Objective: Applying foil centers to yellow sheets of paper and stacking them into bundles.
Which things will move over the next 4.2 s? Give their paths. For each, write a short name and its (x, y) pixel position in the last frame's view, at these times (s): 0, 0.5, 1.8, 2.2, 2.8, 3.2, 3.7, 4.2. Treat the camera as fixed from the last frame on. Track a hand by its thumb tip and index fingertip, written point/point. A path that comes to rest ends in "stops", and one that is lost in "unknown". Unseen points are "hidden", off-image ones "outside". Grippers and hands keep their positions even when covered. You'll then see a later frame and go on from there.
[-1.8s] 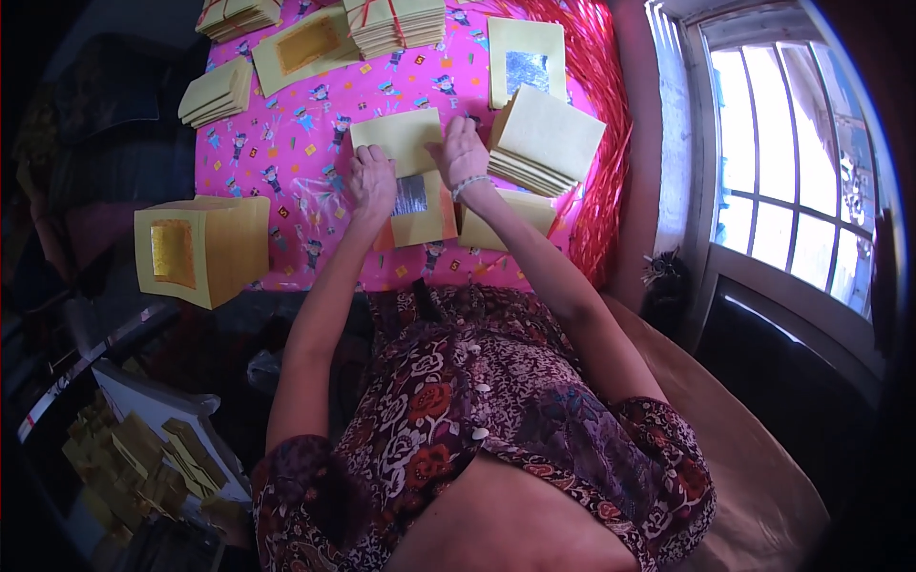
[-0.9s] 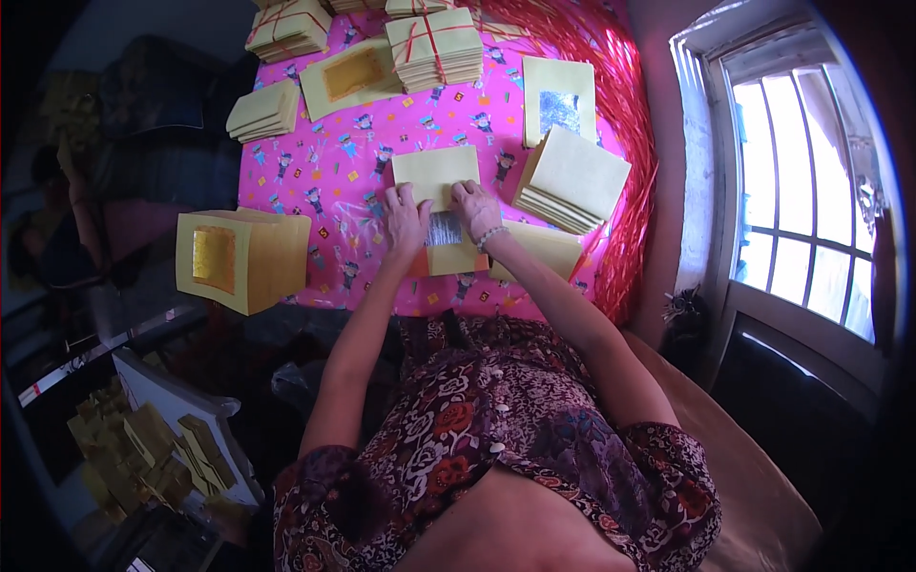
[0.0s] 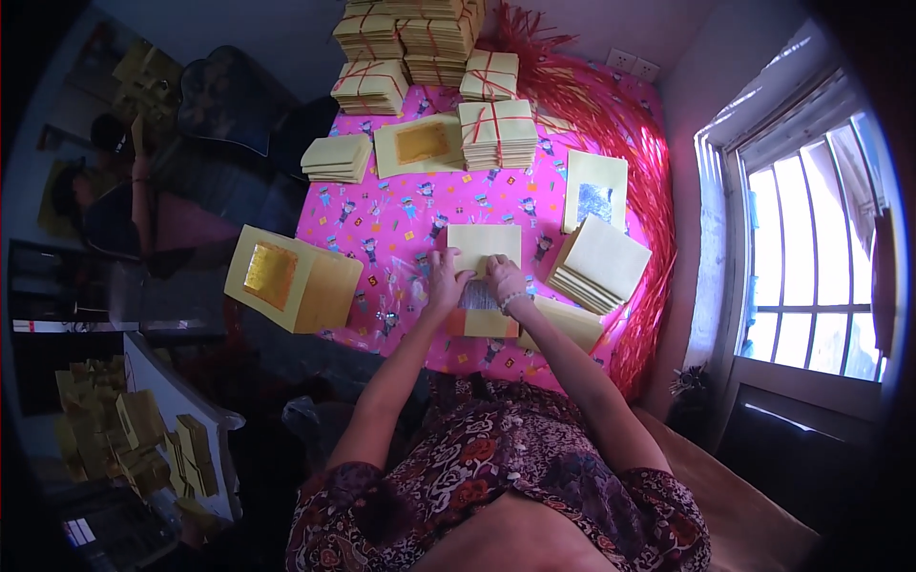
yellow paper sheets with silver foil: (484, 249) (482, 248) (512, 273) (556, 322) (550, 315) (552, 318) (550, 316) (563, 318)
left hand: (470, 273)/(454, 252) (472, 272)/(456, 251) (479, 282)/(465, 257) (522, 332)/(515, 305) (525, 352)/(533, 322) (527, 354)/(533, 325) (520, 359)/(522, 330) (461, 333)/(465, 310)
right hand: (482, 276)/(489, 268) (483, 274)/(492, 265) (540, 286)/(552, 265) (570, 334)/(579, 325) (564, 326)/(578, 319) (569, 328)/(589, 320) (552, 319)/(556, 310) (500, 328)/(500, 316)

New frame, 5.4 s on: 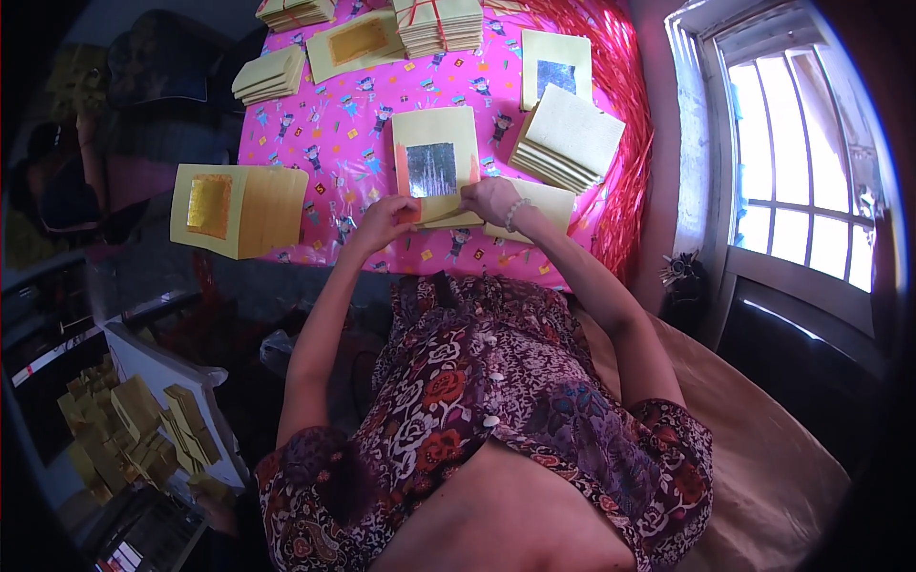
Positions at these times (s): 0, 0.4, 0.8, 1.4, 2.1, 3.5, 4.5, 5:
yellow paper sheets with silver foil: (435, 167) (435, 167) (435, 168) (437, 164) (441, 143) (453, 145) (447, 144) (438, 143)
left hand: (415, 230)/(413, 209) (415, 229)/(413, 209) (415, 229)/(414, 208) (402, 197)/(407, 175) (408, 158)/(396, 164) (444, 169)/(429, 157) (443, 167)/(426, 161) (395, 167)/(388, 167)
right hand: (461, 206)/(473, 203) (462, 207)/(472, 203) (461, 206)/(472, 203) (470, 201)/(477, 197) (465, 157)/(479, 150) (473, 161)/(488, 154) (461, 176)/(465, 168) (450, 174)/(449, 147)

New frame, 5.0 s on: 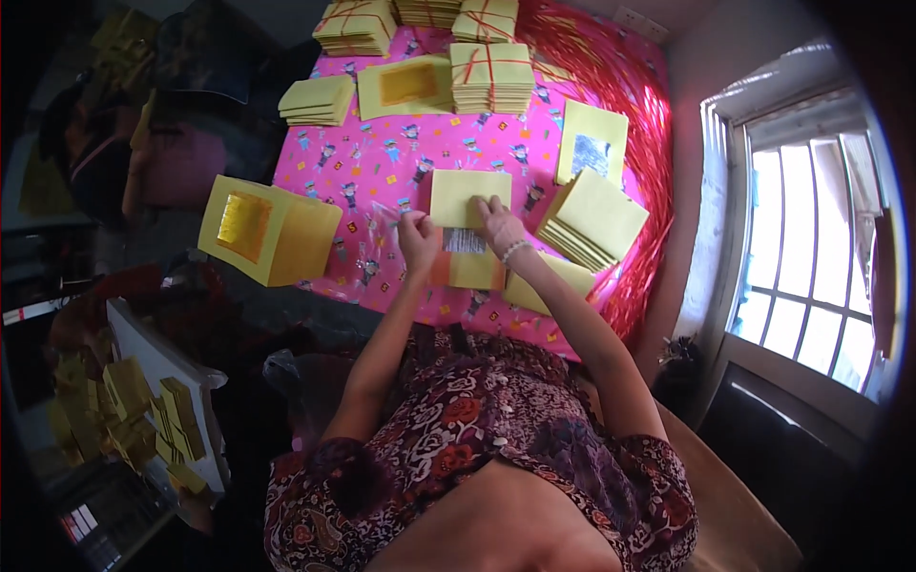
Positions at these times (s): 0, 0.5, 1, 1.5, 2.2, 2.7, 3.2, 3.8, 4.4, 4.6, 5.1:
yellow paper sheets with silver foil: (471, 199) (471, 195) (527, 256) (547, 275) (541, 275) (542, 275) (546, 280) (555, 279) stops
left hand: (429, 216)/(423, 215) (438, 206)/(427, 202) (484, 266)/(482, 254) (509, 286)/(508, 282) (510, 284)/(502, 288) (509, 283)/(501, 286) (495, 300)/(490, 299) (446, 286)/(448, 265) (441, 283)/(443, 266) (441, 282)/(445, 266) (433, 279)/(440, 261)
right hand: (479, 230)/(481, 205) (483, 225)/(483, 212) (550, 284)/(562, 264) (565, 298)/(574, 289) (562, 295)/(577, 285) (556, 310)/(567, 290) (547, 295)/(557, 278) (494, 281)/(493, 266) (488, 276)/(498, 270) (489, 273)/(499, 268) (489, 267)/(501, 260)

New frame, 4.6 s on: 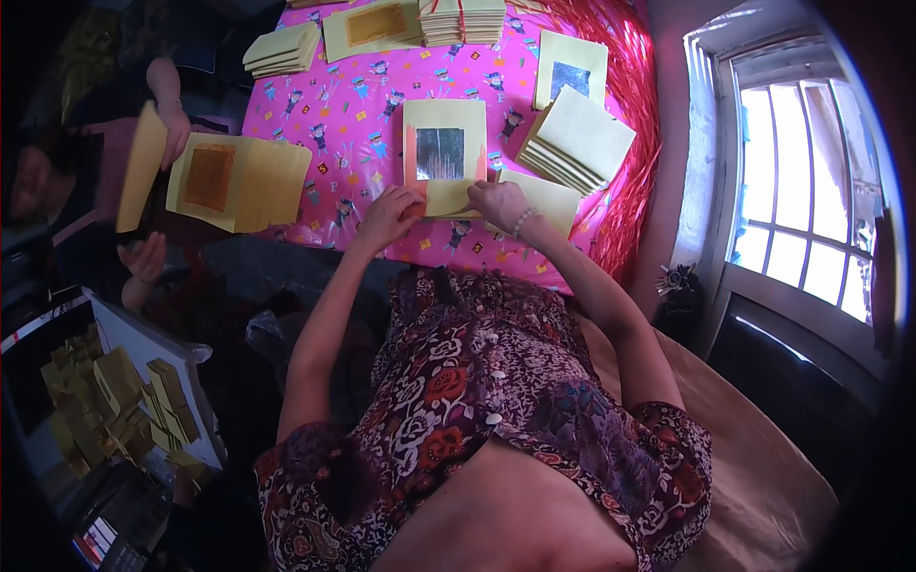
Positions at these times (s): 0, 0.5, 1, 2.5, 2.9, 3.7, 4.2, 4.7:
yellow paper sheets with silver foil: (445, 156) (444, 157) (443, 153) (446, 130) stops
left hand: (417, 219)/(421, 200) (409, 216)/(415, 196) (407, 170)/(407, 161) (412, 140)/(401, 140) (439, 147)/(424, 136) (440, 156)/(423, 134) (444, 156)/(422, 133) (412, 141)/(394, 141)
right hand: (469, 206)/(480, 201) (469, 200)/(481, 192) (478, 196)/(482, 184) (469, 143)/(489, 156) (467, 139)/(488, 150) (456, 161)/(466, 154) (455, 159)/(466, 150) (458, 155)/(461, 147)

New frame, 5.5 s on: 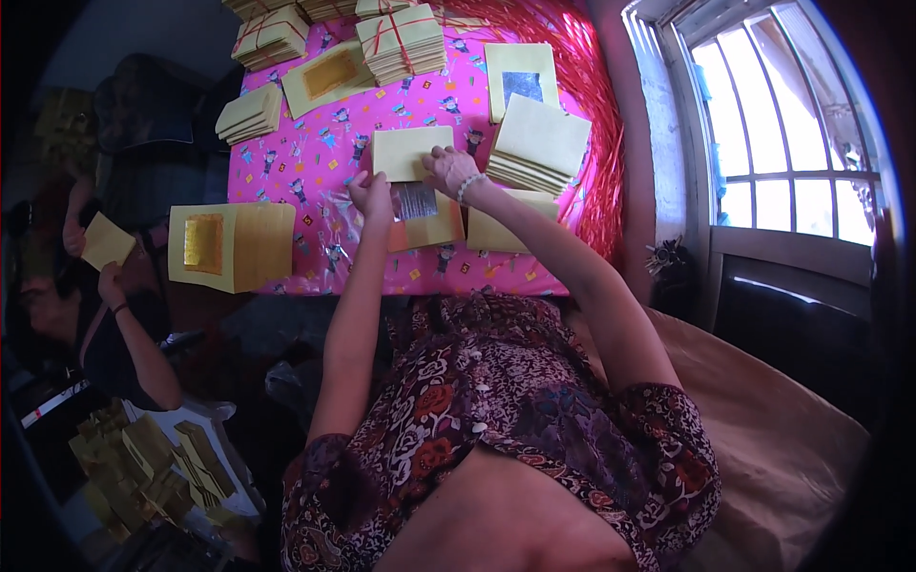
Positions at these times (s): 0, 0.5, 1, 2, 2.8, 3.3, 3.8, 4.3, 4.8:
yellow paper sheets with silver foil: (412, 153) (468, 207) (507, 217) stops
left hand: (378, 172)/(364, 170) (427, 233)/(420, 216) (472, 228)/(462, 213) (411, 251)/(408, 244) (418, 247)/(409, 219) (412, 250)/(405, 221) (400, 253)/(400, 226) (401, 253)/(401, 226) (399, 247)/(398, 216)
right hand: (426, 178)/(429, 165) (505, 221)/(511, 206) (532, 233)/(540, 224) (543, 222)/(552, 203) (463, 234)/(454, 208) (459, 240)/(453, 221) (454, 231)/(459, 220) (452, 227)/(459, 219) (449, 221)/(451, 212)

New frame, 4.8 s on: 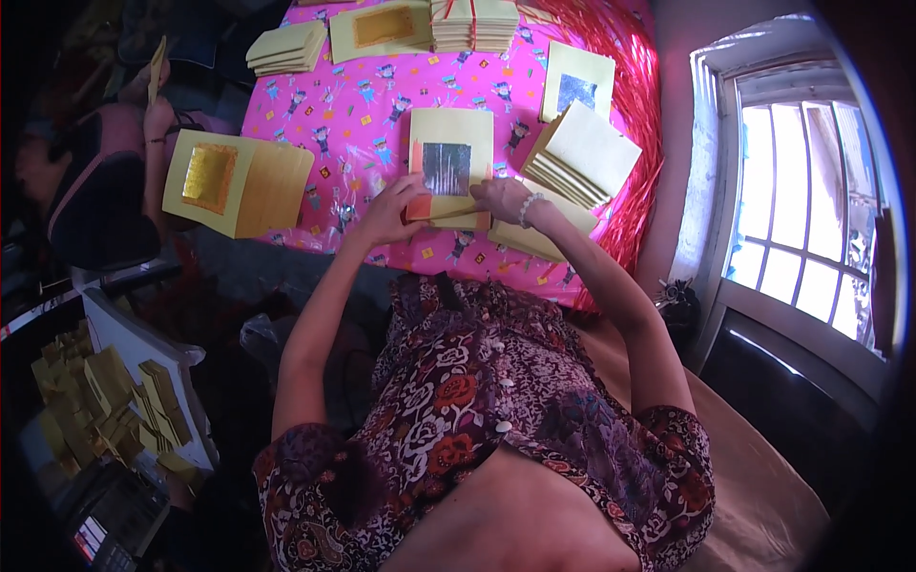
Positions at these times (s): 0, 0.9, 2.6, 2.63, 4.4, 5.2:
yellow paper sheets with silver foil: (449, 166) (451, 137) (451, 135) (451, 137) (510, 197) (533, 220)
left hand: (419, 223)/(426, 191) (420, 151)/(414, 152) (443, 164)/(432, 153) (442, 162)/(431, 151) (460, 205)/(461, 193) (499, 226)/(489, 210)
right hand: (476, 208)/(478, 199) (475, 159)/(485, 149) (470, 168)/(472, 161) (469, 167)/(470, 160) (540, 223)/(564, 198) (555, 241)/(573, 223)

